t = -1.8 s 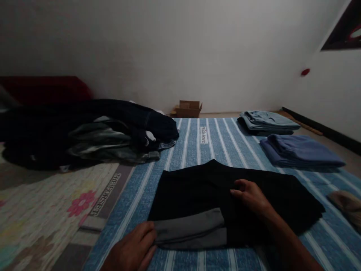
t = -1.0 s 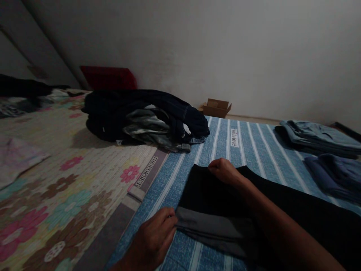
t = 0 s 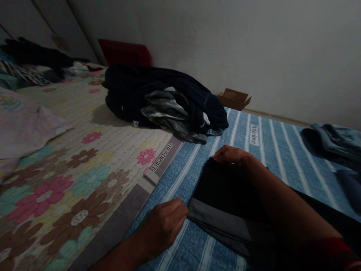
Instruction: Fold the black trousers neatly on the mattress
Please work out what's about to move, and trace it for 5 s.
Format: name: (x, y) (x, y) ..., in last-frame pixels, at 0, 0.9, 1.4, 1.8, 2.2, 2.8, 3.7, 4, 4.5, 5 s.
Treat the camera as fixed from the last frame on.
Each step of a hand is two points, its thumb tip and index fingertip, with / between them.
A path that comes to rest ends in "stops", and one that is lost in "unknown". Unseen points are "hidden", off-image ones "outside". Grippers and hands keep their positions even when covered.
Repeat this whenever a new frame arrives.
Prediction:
left hand: (184, 215)/(185, 226) (184, 216)/(184, 228) (186, 218)/(185, 227) (187, 218)/(186, 227) (196, 221)/(196, 217) (206, 223)/(206, 221) (191, 214)/(194, 217) (187, 216)/(190, 224) (190, 219)/(192, 219) (194, 221)/(195, 205)

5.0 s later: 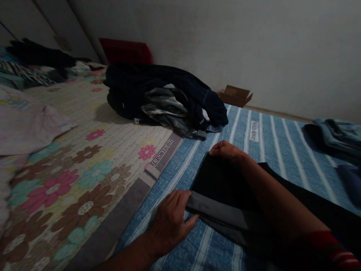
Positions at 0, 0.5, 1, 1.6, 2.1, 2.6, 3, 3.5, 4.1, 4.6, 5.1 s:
black trousers with grey panel: (253, 211) (254, 212) (253, 212) (253, 211) (252, 210) (253, 211) (300, 209) (277, 210) (268, 200) (286, 210) (280, 213)
left hand: (193, 213)/(194, 197) (187, 209)/(192, 195) (190, 208)/(195, 208) (191, 208)/(193, 215) (191, 207)/(194, 213) (189, 210)/(191, 218) (220, 184)/(223, 182) (231, 193)/(231, 170) (231, 190)/(231, 168) (282, 215)/(286, 195) (284, 222)/(284, 197)
right hand: (209, 154)/(215, 156) (209, 155)/(214, 155) (209, 155)/(214, 155) (209, 154)/(213, 155) (207, 154)/(212, 155) (207, 154)/(210, 155) (209, 149)/(212, 152) (292, 186)/(287, 192) (282, 204)/(282, 203) (334, 214)/(325, 210) outside

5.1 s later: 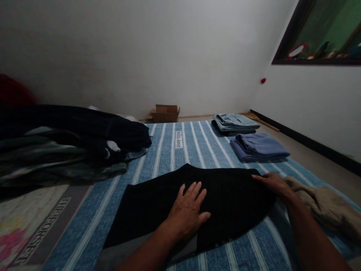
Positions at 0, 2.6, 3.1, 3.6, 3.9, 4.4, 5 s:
black trousers with grey panel: (212, 207) (213, 204) (192, 214) (153, 244) (158, 238) (177, 218) (161, 226)
left hand: (209, 217)/(207, 192) (208, 208)/(204, 180) (203, 194)/(202, 183) unknown
right hand: (252, 175)/(259, 183) (260, 166)/(261, 164) (192, 174)/(200, 171) (160, 190)/(164, 191) (148, 203)/(151, 203) (133, 218)/(137, 215) (170, 194)/(165, 197)

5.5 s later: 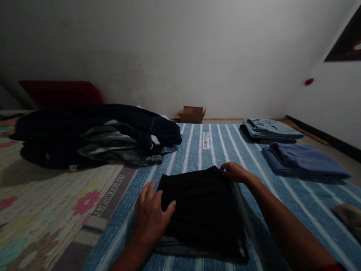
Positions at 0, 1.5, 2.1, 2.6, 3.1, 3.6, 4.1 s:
black trousers with grey panel: (197, 213) (199, 211) (197, 211) (197, 212) (197, 212) (193, 211) (193, 205)
left hand: (172, 201)/(166, 197) (167, 198)/(164, 184) (167, 200)/(173, 190) (167, 200)/(173, 190) (167, 200)/(174, 191) (167, 200)/(173, 190) (172, 193)/(173, 184)
right hand: (225, 174)/(220, 175) (222, 173)/(224, 172) (226, 173)/(223, 171) (223, 172)/(223, 173) (204, 193)/(209, 179) (192, 222)/(195, 199) (187, 228)/(191, 200)

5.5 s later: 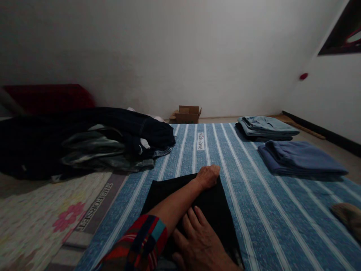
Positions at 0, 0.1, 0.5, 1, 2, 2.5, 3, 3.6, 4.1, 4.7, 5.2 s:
black trousers with grey panel: (200, 207) (203, 208) (183, 212) (190, 215) (188, 214) (189, 225) (189, 223) (189, 222) (197, 214) stops
left hand: (216, 175)/(218, 174) (215, 175)/(218, 174) (217, 204)/(218, 196) (203, 204)/(206, 189) (170, 223)/(173, 199) (162, 224)/(159, 201) (158, 221)/(149, 203) (161, 221)/(161, 208) (170, 219)/(160, 196) (172, 211)/(164, 213) (173, 212)/(174, 204)
right hand: (170, 261)/(166, 226) (170, 262)/(166, 227) (171, 263)/(168, 230) (176, 258)/(166, 229) (173, 270)/(168, 230) (226, 208)/(225, 197) (221, 205)/(222, 209) (219, 205)/(224, 206) (225, 194)/(228, 193) (225, 193)/(227, 189) (227, 192)/(230, 186)

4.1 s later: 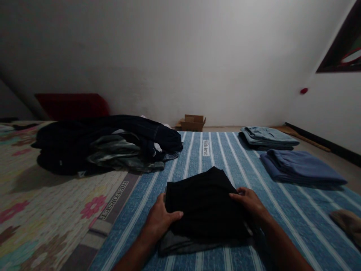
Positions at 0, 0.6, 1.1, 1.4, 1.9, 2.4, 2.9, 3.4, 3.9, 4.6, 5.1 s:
black trousers with grey panel: (204, 211) (205, 208) (204, 209) (206, 207) (207, 207) (204, 208) (204, 208) (203, 208) (202, 208) (203, 203) (203, 203)
left hand: (181, 212)/(171, 193) (182, 206)/(175, 207) (184, 206)/(183, 200) (185, 202)/(181, 200) (190, 192)/(186, 190) (184, 197)/(182, 194) (183, 205)/(185, 199) (183, 206)/(182, 196) (183, 205)/(179, 194) (177, 196)/(169, 183) (220, 170)/(217, 170)
right hand: (229, 194)/(233, 194) (229, 194)/(231, 191) (231, 193)/(234, 189) (211, 247)/(204, 243) (187, 258)/(190, 213) (211, 221)/(208, 202) (213, 222)/(209, 204) (215, 239)/(215, 219) (212, 218)/(212, 200) (206, 225)/(204, 201) (207, 226)/(203, 200)

